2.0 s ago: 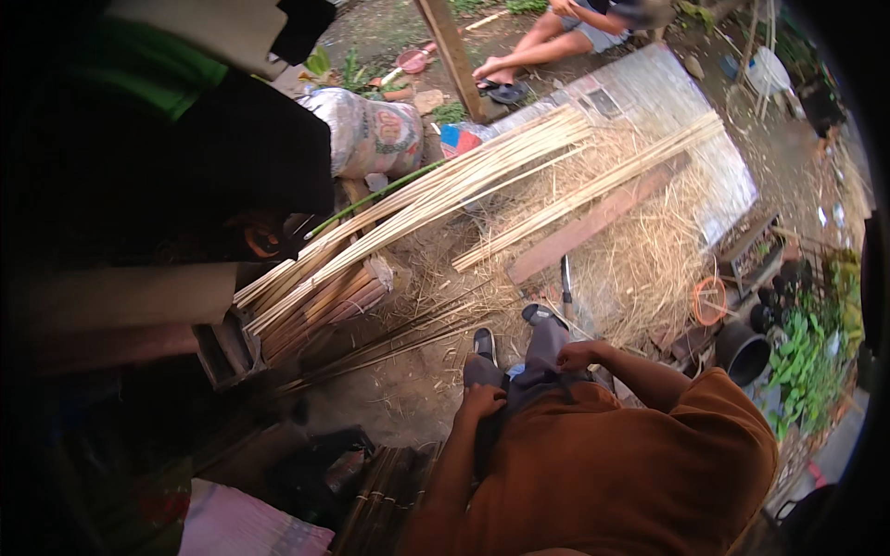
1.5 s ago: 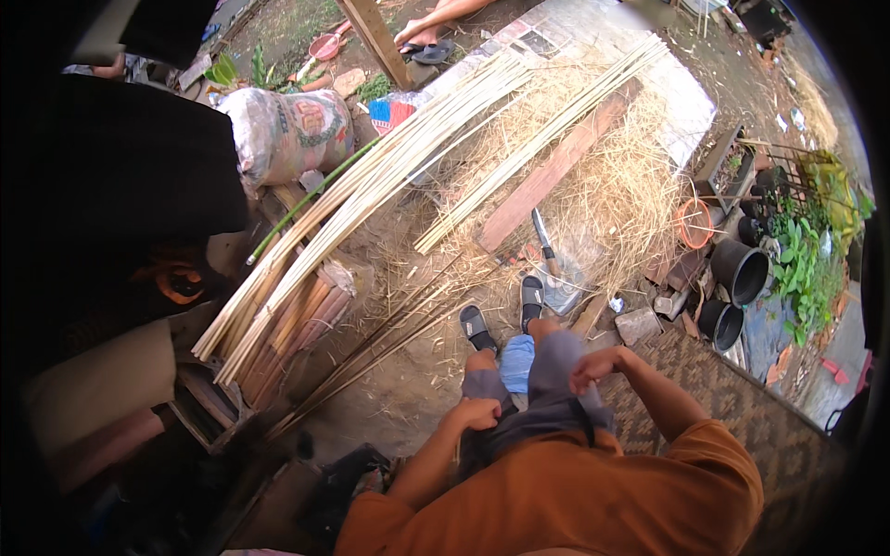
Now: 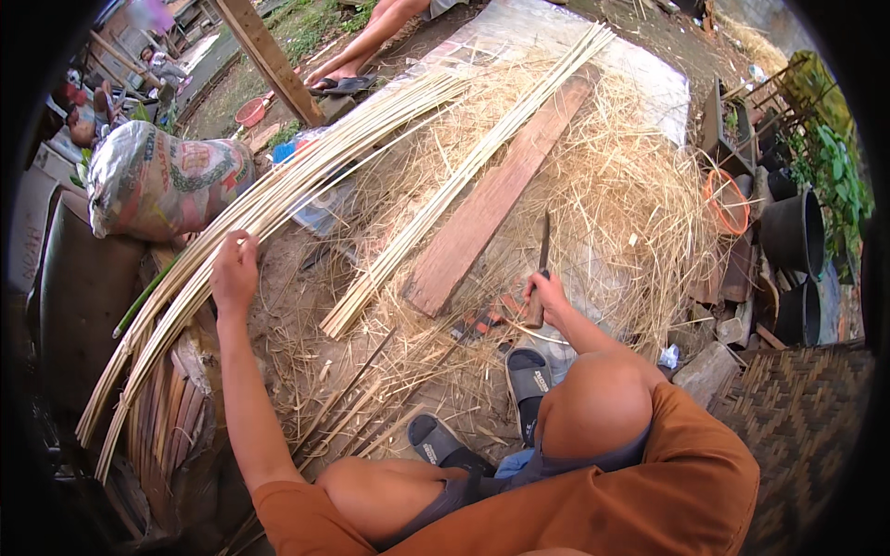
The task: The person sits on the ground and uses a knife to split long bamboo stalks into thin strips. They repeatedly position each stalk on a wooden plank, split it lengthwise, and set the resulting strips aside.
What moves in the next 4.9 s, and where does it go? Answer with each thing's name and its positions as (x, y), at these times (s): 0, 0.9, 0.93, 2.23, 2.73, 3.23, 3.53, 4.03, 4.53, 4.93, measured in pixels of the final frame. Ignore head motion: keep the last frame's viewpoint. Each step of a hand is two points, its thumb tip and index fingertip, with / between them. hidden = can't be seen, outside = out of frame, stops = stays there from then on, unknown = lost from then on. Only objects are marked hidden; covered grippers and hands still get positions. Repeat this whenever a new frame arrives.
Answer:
long knife with dark handle: (544, 261) (462, 310) (461, 310) (432, 272) (381, 399) (418, 286) (411, 314) (401, 357) (459, 306) (504, 249)
thin bamboo strip: hidden (463, 251) (472, 241) (480, 203) (485, 209) (475, 225) (477, 226) (479, 227) (481, 211) (487, 220)
left hand: (253, 240)/(246, 244) (443, 250)/(423, 254) (456, 243)/(437, 246) (490, 203)/(487, 201) (491, 202)/(488, 203) (487, 203)/(484, 206) (497, 202)/(492, 211) (506, 202)/(499, 209) (450, 241)/(448, 241) (411, 345)/(419, 357)
right hand: (531, 278)/(533, 275) (479, 330)/(477, 327) (479, 331)/(476, 329) (485, 327)/(483, 319) (483, 391)/(473, 376) (474, 352)/(471, 340) (477, 360)/(470, 344) (479, 367)/(476, 342) (483, 331)/(484, 323) (532, 287)/(528, 266)

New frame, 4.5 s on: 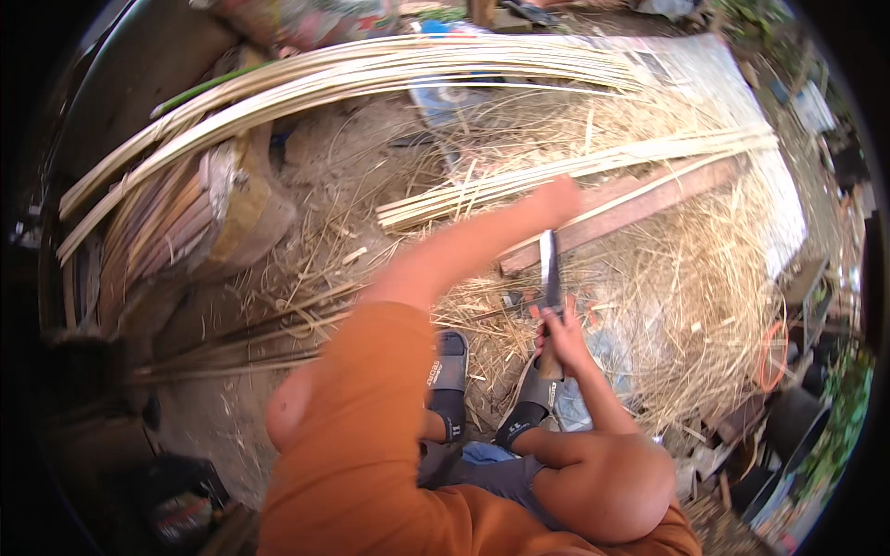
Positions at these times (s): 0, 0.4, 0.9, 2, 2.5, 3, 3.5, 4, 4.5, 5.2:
long knife with dark handle: (552, 285) (616, 258) (520, 266) (681, 255) (507, 274) (625, 233) (647, 242) (565, 250) (465, 292) (515, 263)
thin bamboo strip: (605, 207) (610, 220) (590, 214) (605, 239) (558, 224) (542, 238) (574, 234) (587, 220) (564, 219) (541, 227)
left hand: (560, 213)/(556, 212) (467, 286)/(463, 302) (439, 286)/(428, 288) (427, 304)/(412, 310) (364, 321)/(349, 340) (352, 329)/(347, 339) (411, 303)/(397, 305) (425, 288)/(411, 299) (425, 293)/(410, 295) (351, 303)/(344, 327)
right hand: (540, 317)/(542, 309) (606, 306)/(615, 286) (552, 296)/(560, 281) (656, 275)/(659, 276) (541, 305)/(548, 283) (621, 273)/(624, 266) (634, 278)/(639, 274) (557, 298)/(567, 280) (518, 321)/(523, 297) (558, 303)/(563, 289)

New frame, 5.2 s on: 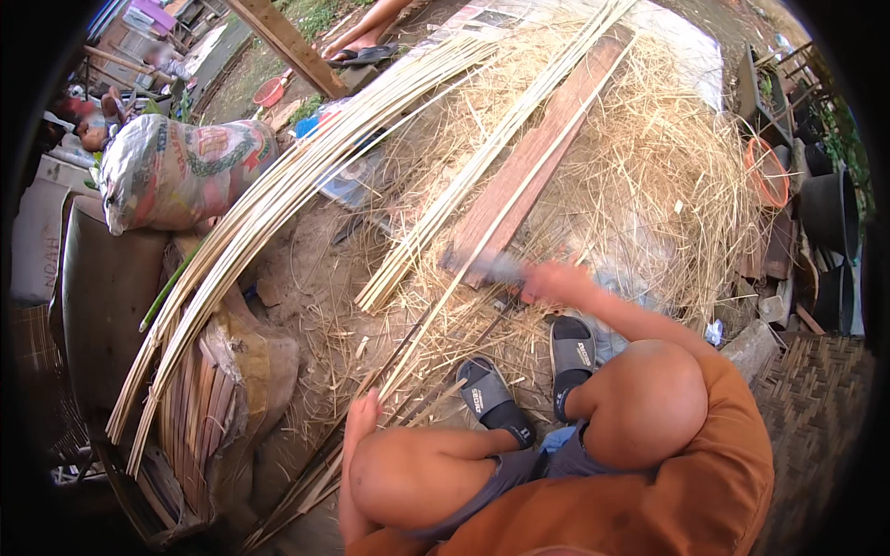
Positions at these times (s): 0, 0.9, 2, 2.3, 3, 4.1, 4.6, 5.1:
long knife with dark handle: (491, 268) (576, 173) (542, 188) (576, 138) (627, 150) (530, 235) (612, 142) (540, 206)
thin bamboo strip: (498, 222) (490, 238) (481, 259) (468, 281) (479, 275) (464, 291) (449, 320) (453, 307)
left hand: (383, 380)/(390, 401) (395, 388)/(391, 396) (420, 373)/(416, 391) (406, 393)/(404, 408) (424, 359)/(419, 366) (422, 355)/(419, 370) (384, 402)/(380, 419) (431, 351)/(425, 352)
right hand: (548, 277)/(545, 262) (590, 206)/(592, 196) (564, 229)/(564, 218) (596, 159)/(603, 155) (621, 179)/(625, 175) (583, 209)/(583, 199) (614, 171)/(620, 166) (574, 249)/(576, 236)

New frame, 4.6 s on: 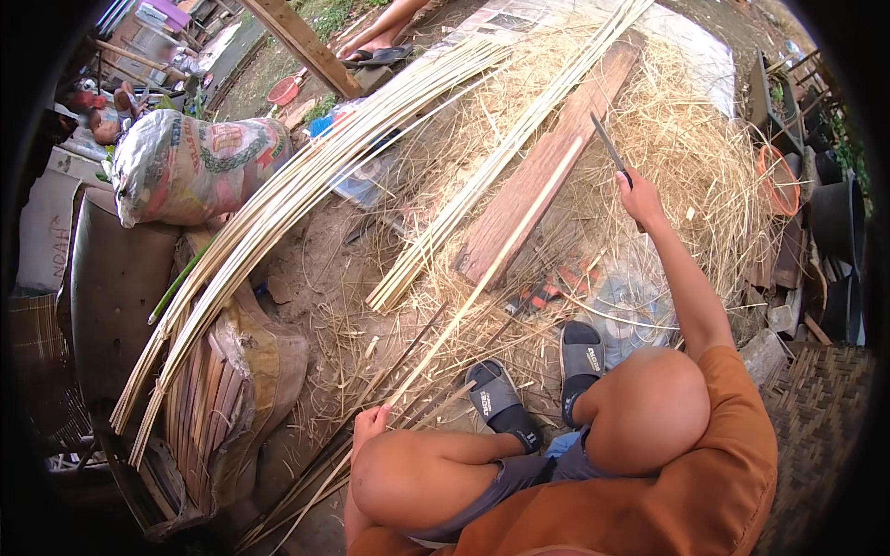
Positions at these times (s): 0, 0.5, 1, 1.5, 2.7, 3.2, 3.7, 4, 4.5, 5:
long knife with dark handle: (612, 150) (541, 214) (528, 227) (526, 230) (617, 236) (584, 248) (545, 261) (544, 276) stops
thin bamboo strip: (452, 327) (456, 314) (454, 313) (455, 312) (428, 362) (363, 422) (363, 422) hidden hidden hidden
thin bamboo strip: hidden hidden hidden hidden hidden hidden hidden (516, 142) (459, 96) (479, 78)
left hand: (387, 407)/(383, 424) (434, 357)/(428, 358) (431, 354)/(429, 367) (428, 356)/(421, 363) (414, 387)/(414, 392) (329, 435)/(320, 423) (390, 246)/(390, 242) (452, 207)/(451, 207) (413, 145)/(397, 138) (401, 114)/(386, 113)
right hand: (614, 180)/(619, 174) (575, 256)/(577, 244) (542, 268)/(541, 253) (555, 265)/(554, 249) (604, 246)/(605, 238) (624, 243)/(624, 238) (538, 298)/(538, 296) (548, 311)/(546, 302) (540, 315)/(545, 298) (537, 320)/(545, 299)

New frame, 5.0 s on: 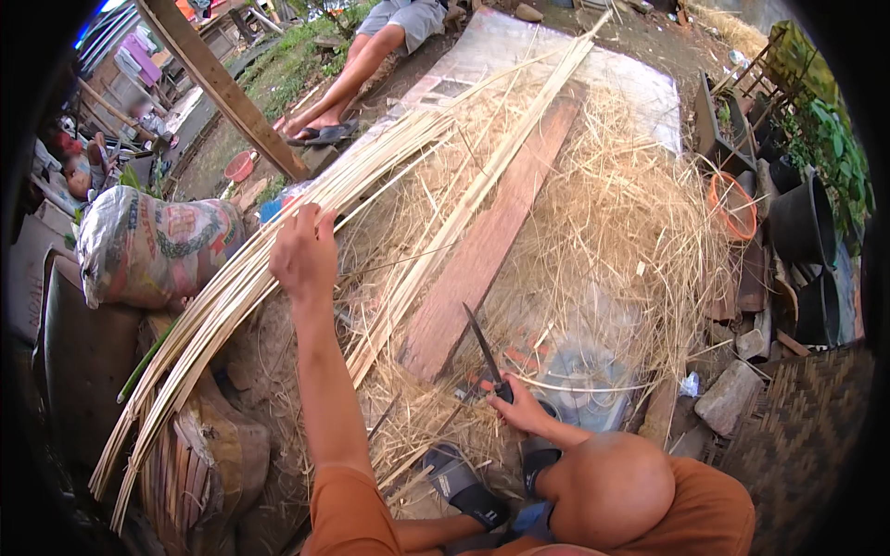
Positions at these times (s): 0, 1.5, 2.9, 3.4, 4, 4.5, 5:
long knife with dark handle: (488, 356) (442, 336) (413, 479) (429, 418) (512, 283) (440, 353) (547, 232)
thin bamboo strip: (403, 170) (492, 248) (487, 260) (491, 257) (486, 243) (479, 243) (472, 279)
left hand: (328, 216)/(314, 215) (501, 245)/(497, 247) (507, 242)/(502, 255) (507, 238)/(502, 251) (415, 384)/(405, 404) (403, 400)/(402, 407) (379, 446)/(377, 448)
right hand: (491, 401)/(498, 378) (492, 400)/(487, 384) (485, 423)/(484, 411) (490, 414)/(489, 406) (550, 323)/(544, 297) (483, 364)/(478, 342) (552, 269)/(558, 265)

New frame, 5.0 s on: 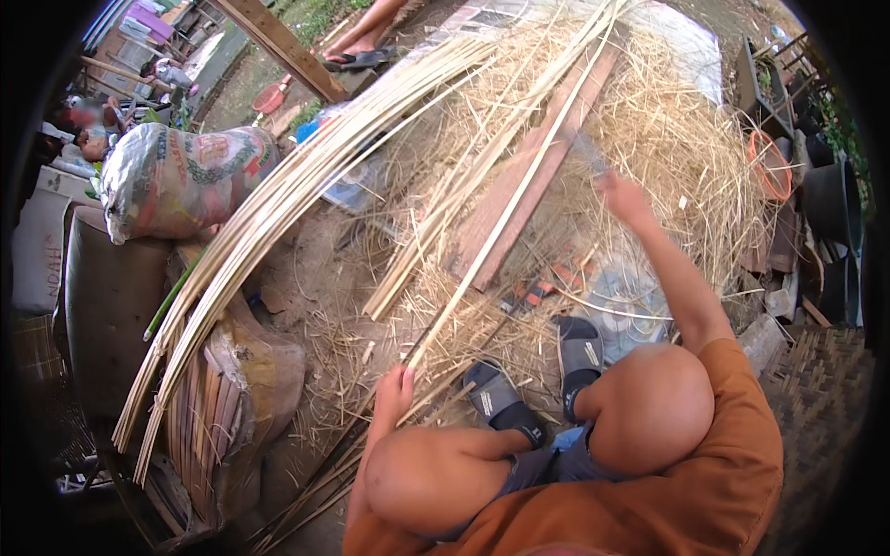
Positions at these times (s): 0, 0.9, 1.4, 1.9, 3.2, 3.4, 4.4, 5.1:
long knife with dark handle: (591, 157) (599, 146) (609, 147) (480, 310) (550, 189) (574, 176) (483, 307) (474, 310)
thin bamboo strip: (519, 195) (536, 182) (510, 215) (498, 227) (493, 239) (491, 243) (481, 269) (465, 280)
left hand: (416, 363)/(414, 366) (442, 347)/(442, 365) (413, 387)/(410, 400) (397, 405)/(396, 422) (421, 351)/(420, 363) (424, 350)/(421, 360) (425, 355)/(421, 373) (432, 340)/(424, 347)
right hand: (595, 193)/(600, 191) (592, 182)/(598, 177) (599, 187)/(605, 180) (530, 269)/(528, 254) (572, 229)/(573, 221) (584, 210)/(588, 202) (533, 285)/(523, 265) (522, 302)/(514, 283)

